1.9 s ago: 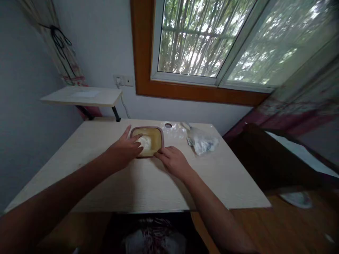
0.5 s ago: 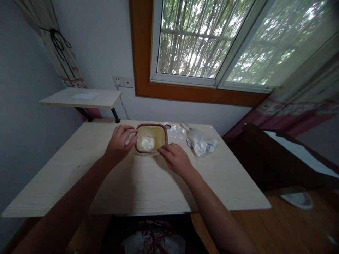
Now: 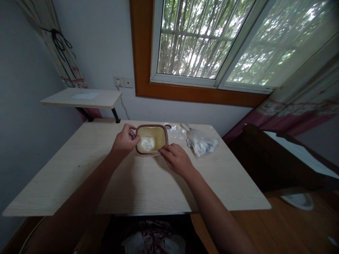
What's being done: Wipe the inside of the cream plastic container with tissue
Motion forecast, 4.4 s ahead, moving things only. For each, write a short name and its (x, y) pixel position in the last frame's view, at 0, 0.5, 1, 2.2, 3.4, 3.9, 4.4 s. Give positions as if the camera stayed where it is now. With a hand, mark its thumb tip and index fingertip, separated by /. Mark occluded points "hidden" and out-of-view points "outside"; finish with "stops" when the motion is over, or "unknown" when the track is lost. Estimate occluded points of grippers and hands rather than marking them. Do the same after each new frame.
cream plastic container: (151, 140) (155, 142) (157, 145) (155, 147) (161, 156) (162, 152) (164, 150)
brown container rim ring: (151, 139) (155, 141) (157, 145) (156, 147) (163, 153) stops
clear plastic liner bag: (151, 142) (155, 142) (157, 145) (155, 148) (160, 156) (161, 153) (164, 152)
left hand: (139, 136)/(135, 130) (143, 140)/(143, 131) (145, 142)/(146, 132) (148, 135)/(149, 134) (155, 141)/(156, 141) stops
right hand: (164, 155)/(159, 150) (168, 154)/(163, 150) (170, 147)/(164, 143) (158, 151)/(154, 147) (152, 145)/(150, 144) (159, 153)/(155, 154) unknown

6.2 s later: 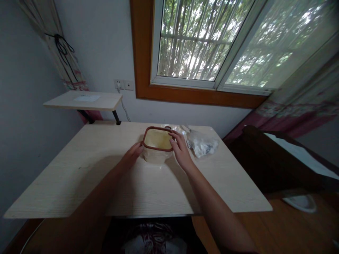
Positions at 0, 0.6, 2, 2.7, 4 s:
cream plastic container: (157, 146) (157, 145) (191, 134) (197, 135) (198, 135)
brown container rim ring: (158, 139) (159, 138) (196, 127) (203, 129) (202, 129)
clear plastic liner bag: (157, 150) (157, 150) (189, 136) (196, 137) (197, 136)
left hand: (143, 148)/(147, 142) (141, 151)/(141, 146) (140, 150)/(141, 148) stops
right hand: (172, 140)/(168, 134) (168, 153)/(168, 146) (191, 137)/(192, 134) (196, 135)/(198, 132) (194, 136)/(196, 131)

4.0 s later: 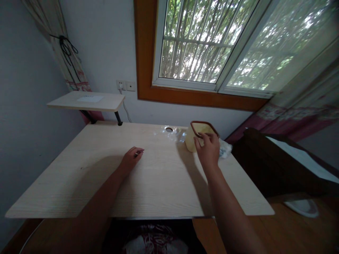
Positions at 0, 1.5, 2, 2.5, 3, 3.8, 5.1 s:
left hand: (142, 153)/(144, 152) (141, 153)/(143, 152) (140, 154)/(143, 153) (140, 154)/(144, 153) (141, 153)/(143, 152) (143, 146)/(142, 131) (145, 148)/(145, 135)
right hand: (196, 138)/(198, 133) (163, 159)/(159, 156) (164, 160)/(160, 156) (164, 160)/(160, 156) (163, 162)/(159, 157) (161, 145)/(166, 132) (162, 145)/(163, 135)

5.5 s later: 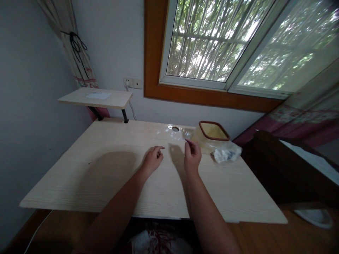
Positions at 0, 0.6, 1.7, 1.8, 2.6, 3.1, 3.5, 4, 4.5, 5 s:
cream plastic container: (209, 138) (207, 137) (171, 140) (172, 139) (173, 137) (172, 137) (173, 137) (170, 139) stops
brown container rim ring: (213, 131) (213, 131) (174, 133) (174, 132) (174, 130) (173, 129) (175, 130) (173, 131) stops
clear plastic liner bag: (209, 140) (206, 139) (170, 142) (171, 142) (173, 141) (172, 141) (172, 141) (170, 143) (170, 144) (167, 144)
left hand: (160, 154)/(164, 149) (162, 157)/(167, 155) (156, 147)/(154, 140) (158, 147)/(156, 141) (159, 150)/(162, 147) (155, 141)/(156, 137) (167, 139)/(168, 135) (170, 143)/(169, 142) (169, 143)/(169, 142) (168, 140)/(167, 140)
right hand: (189, 144)/(188, 141) (203, 138)/(208, 135) (178, 148)/(186, 137) (179, 148)/(188, 136) (179, 147)/(181, 141) (180, 147)/(183, 141) (180, 147)/(183, 140) (183, 145)/(183, 142) (184, 146)/(183, 146) (181, 147)/(180, 148)

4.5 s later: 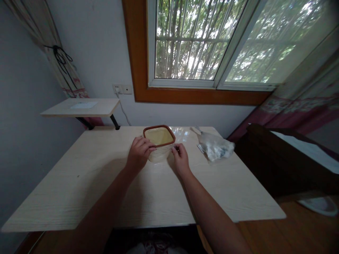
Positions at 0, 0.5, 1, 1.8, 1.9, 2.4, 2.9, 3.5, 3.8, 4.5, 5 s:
cream plastic container: (159, 143) (157, 144) (154, 142) (153, 143) (153, 143) (155, 143) (156, 143) (156, 143) (156, 143) (160, 144) (160, 147)
brown container rim ring: (159, 136) (157, 136) (154, 136) (146, 117) (140, 117) (123, 141) (125, 148) (125, 150) stops
clear plastic liner bag: (160, 147) (157, 148) (155, 145) (152, 143) (153, 143) (155, 143) (156, 143) (156, 143) (156, 142) (161, 140) (159, 136)
left hand: (156, 148)/(156, 146) (153, 145)/(153, 144) (168, 147)/(163, 148) (141, 126)/(141, 127) (136, 126)/(135, 127) (130, 145)/(128, 146) (136, 154)/(133, 155) (135, 152)/(134, 151) (140, 152)/(139, 145) (162, 153)/(164, 149) (148, 134)/(149, 136)
right hand: (173, 148)/(172, 149) (170, 150)/(169, 151) (166, 153)/(165, 154) (166, 154)/(165, 155) (167, 153)/(165, 154) (169, 151)/(168, 152) (170, 150)/(170, 151) (171, 150)/(171, 151) (173, 151)/(173, 150) (173, 153)/(172, 151) (167, 155)/(170, 148)

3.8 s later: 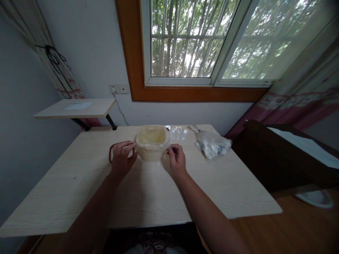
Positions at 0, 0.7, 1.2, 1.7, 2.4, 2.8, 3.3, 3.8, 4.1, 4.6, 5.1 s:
cream plastic container: (153, 143) (157, 143) (156, 146) (159, 147) (170, 140) stops
clear plastic liner bag: (153, 141) (157, 140) (155, 135) (133, 124) (118, 169) (123, 170) (128, 154) (135, 155) (139, 157) (132, 153) (127, 162)
left hand: (137, 152)/(135, 145) (159, 153)/(160, 148) (143, 134)/(145, 136) (94, 117)/(98, 122) (100, 135)/(104, 141) (94, 138)/(99, 143) (97, 140)/(104, 141) (119, 155)/(102, 144) (126, 175)/(123, 171) (98, 162)/(99, 165) (95, 157)/(96, 164)
right hand: (170, 150)/(169, 149) (169, 152)/(168, 151) (164, 154)/(167, 147) (169, 152)/(168, 148) (176, 148)/(177, 141) (145, 186)/(143, 170) (152, 165)/(147, 157) (162, 154)/(160, 156) (165, 153)/(163, 156) (164, 152)/(161, 155) (155, 162)/(159, 151)

